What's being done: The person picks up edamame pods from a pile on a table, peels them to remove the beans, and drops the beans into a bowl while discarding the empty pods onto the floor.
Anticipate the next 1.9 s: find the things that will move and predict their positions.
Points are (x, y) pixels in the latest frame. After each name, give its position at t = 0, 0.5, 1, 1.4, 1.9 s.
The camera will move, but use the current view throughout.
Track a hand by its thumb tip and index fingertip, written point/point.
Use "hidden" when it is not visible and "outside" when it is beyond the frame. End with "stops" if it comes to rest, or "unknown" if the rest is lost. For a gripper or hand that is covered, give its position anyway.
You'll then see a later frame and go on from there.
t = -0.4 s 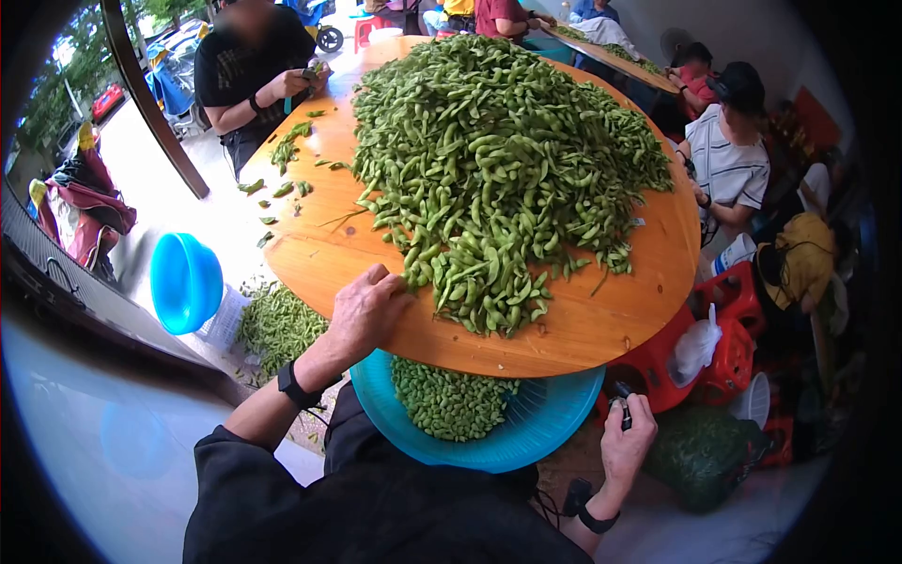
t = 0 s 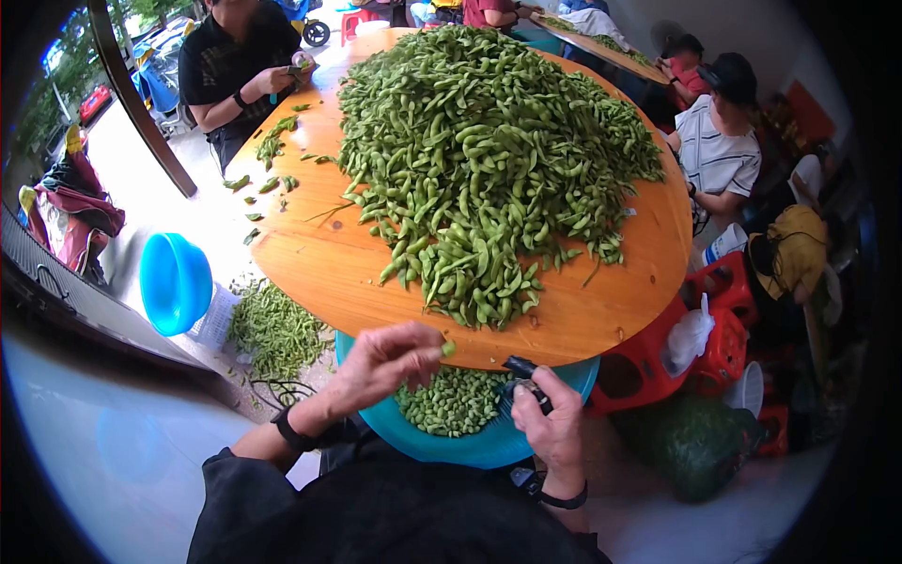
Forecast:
green edamame pod: (445, 348) (483, 378) (487, 388) (482, 383) (477, 393)
small black peeling tool: (527, 376) (505, 376) (506, 384) (503, 385) (497, 388)
left hand: (435, 354)/(441, 354) (476, 383)/(471, 377) (475, 404)/(473, 402) (480, 391)/(474, 380) (471, 389)/(477, 399)
right hand: (516, 392)/(516, 391) (494, 391)/(489, 383) (496, 396)/(488, 394) (492, 392)/(494, 396) (492, 396)/(495, 390)

